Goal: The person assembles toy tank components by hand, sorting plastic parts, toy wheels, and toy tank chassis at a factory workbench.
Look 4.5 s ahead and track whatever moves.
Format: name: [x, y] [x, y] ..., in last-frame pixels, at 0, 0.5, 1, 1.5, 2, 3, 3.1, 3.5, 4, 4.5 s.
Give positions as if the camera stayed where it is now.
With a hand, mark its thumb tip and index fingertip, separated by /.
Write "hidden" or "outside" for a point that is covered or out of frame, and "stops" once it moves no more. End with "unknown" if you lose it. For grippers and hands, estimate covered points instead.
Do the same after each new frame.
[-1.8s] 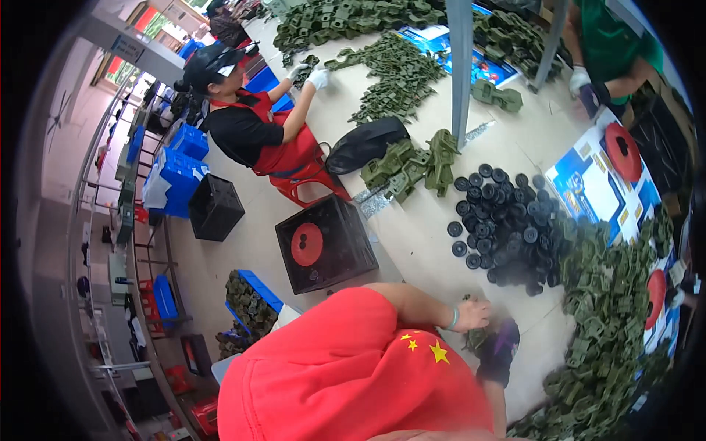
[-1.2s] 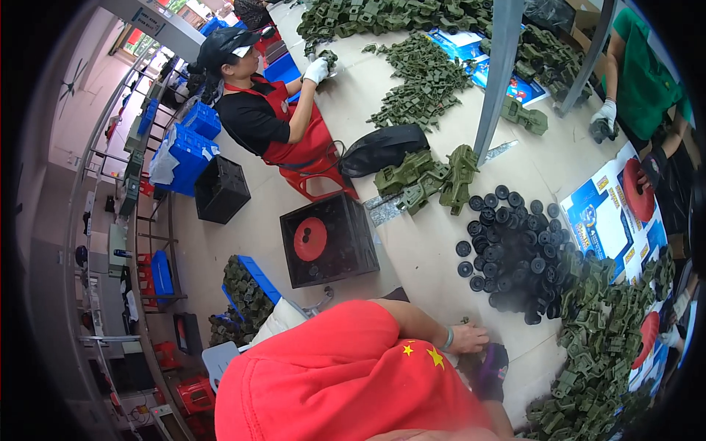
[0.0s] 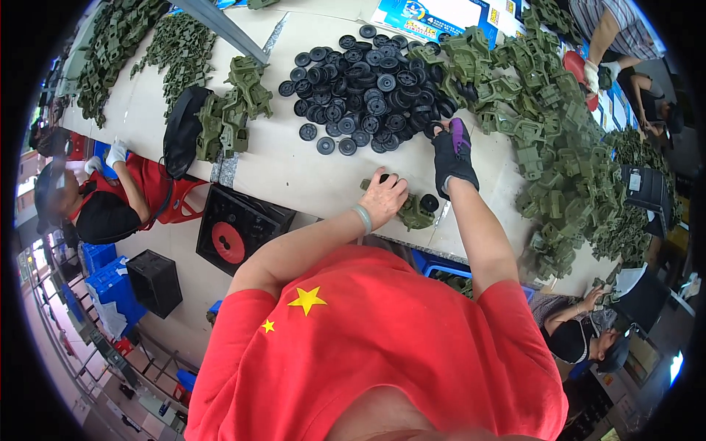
green toy chassis: [406, 207] [399, 195] [400, 188] [403, 189] [402, 184] [413, 197] [419, 197] [401, 193] [405, 204] [405, 211]
black toy wheel: [438, 130] [456, 180] [454, 192] [429, 191] [424, 183] hidden hidden hidden [420, 183] [417, 174]
black toy wheel: hidden hidden hidden hidden hidden hidden hidden hidden [430, 131] [454, 200]
left hand: [394, 206]/[403, 193] [399, 195]/[396, 192] [396, 212]/[390, 173] [397, 214]/[391, 177] [393, 209]/[389, 174] [411, 217]/[408, 184] [412, 220]/[410, 188] [399, 217]/[396, 184] [410, 230]/[389, 198] [398, 195]/[420, 191]
right hand: [435, 129]/[442, 126] [460, 180]/[461, 173] [449, 204]/[457, 185] [425, 202]/[429, 180] [421, 196]/[428, 174] [391, 148]/[393, 142] [367, 130]/[371, 123] [400, 159]/[407, 157] [428, 138]/[441, 129] [451, 212]/[458, 194]

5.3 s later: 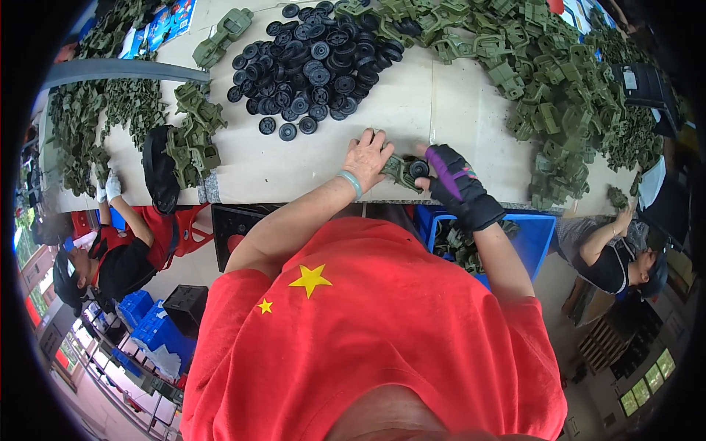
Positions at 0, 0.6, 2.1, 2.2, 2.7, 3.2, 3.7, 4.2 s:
bunch of green toy chassis: hidden hidden [550, 168] [549, 163] [538, 133] [470, 53] [438, 25] [446, 33]
left hand: [381, 177]/[387, 149] [386, 177]/[391, 153] [400, 205]/[417, 192] [391, 203]/[407, 189] [474, 162]/[484, 103] [472, 104]/[436, 50] [422, 134]/[416, 93] [356, 184]/[360, 172]
right hand: [422, 177]/[421, 151] [410, 153]/[409, 144] [577, 197]/[573, 198] [577, 180]/[572, 180] [552, 151]/[560, 151] [486, 52]/[506, 56] [465, 17]/[485, 16] [553, 163]/[569, 167]

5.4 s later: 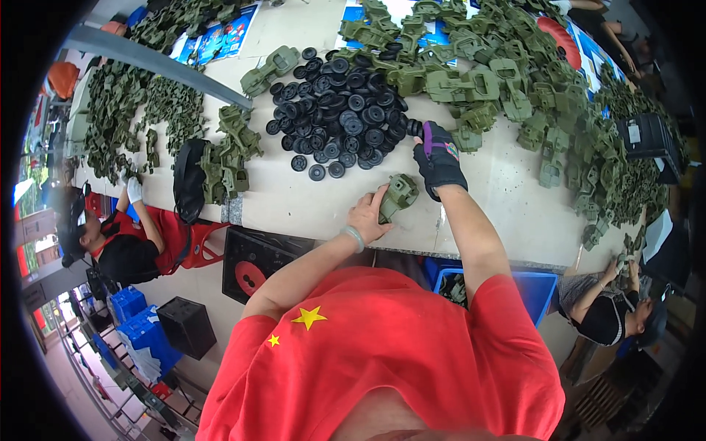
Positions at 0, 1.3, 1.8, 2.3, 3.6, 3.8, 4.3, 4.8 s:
green toy chassis: [395, 198] [396, 201] [395, 223] [392, 220] [395, 223] [398, 226] [397, 222] [397, 218]
black toy wheel: [417, 129] [425, 207] [414, 212] [413, 211] [421, 221] [422, 222] [422, 216] [421, 213]
left hand: [389, 229]/[382, 185] [390, 227]/[387, 189] [383, 231]/[398, 209] [381, 230]/[389, 202] [386, 230]/[389, 216] stops
right hand: [421, 138]/[426, 135] [430, 206]/[430, 203] [418, 209]/[421, 206] [421, 195]/[425, 185] [390, 195]/[389, 178] [385, 82]/[387, 55] [387, 59]/[400, 29] [393, 86]/[387, 77]

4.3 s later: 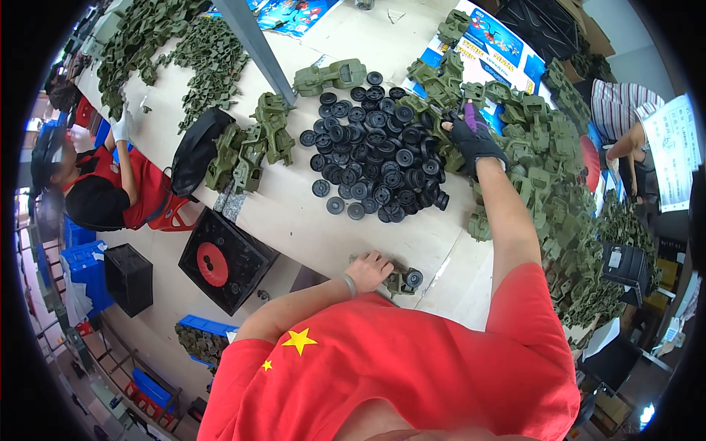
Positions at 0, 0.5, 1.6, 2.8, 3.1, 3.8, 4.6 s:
black toy wheel: [414, 278] [413, 275] [414, 273] [397, 298] [398, 297] [368, 297] [369, 296]
black toy wheel: hidden hidden hidden [440, 274] [437, 278] [420, 298] [416, 282]
left hand: [380, 275]/[384, 268] [380, 275]/[384, 267] [377, 276]/[385, 263] [387, 261]/[409, 272] [384, 267]/[412, 240] [390, 287]/[394, 252] [393, 290]/[393, 257]
right hand: [448, 125]/[471, 101] [448, 160]/[446, 149] [407, 198]/[399, 184] [426, 292]/[434, 273] [441, 291]/[453, 278] [417, 306]/[420, 291] [417, 281]/[418, 275]

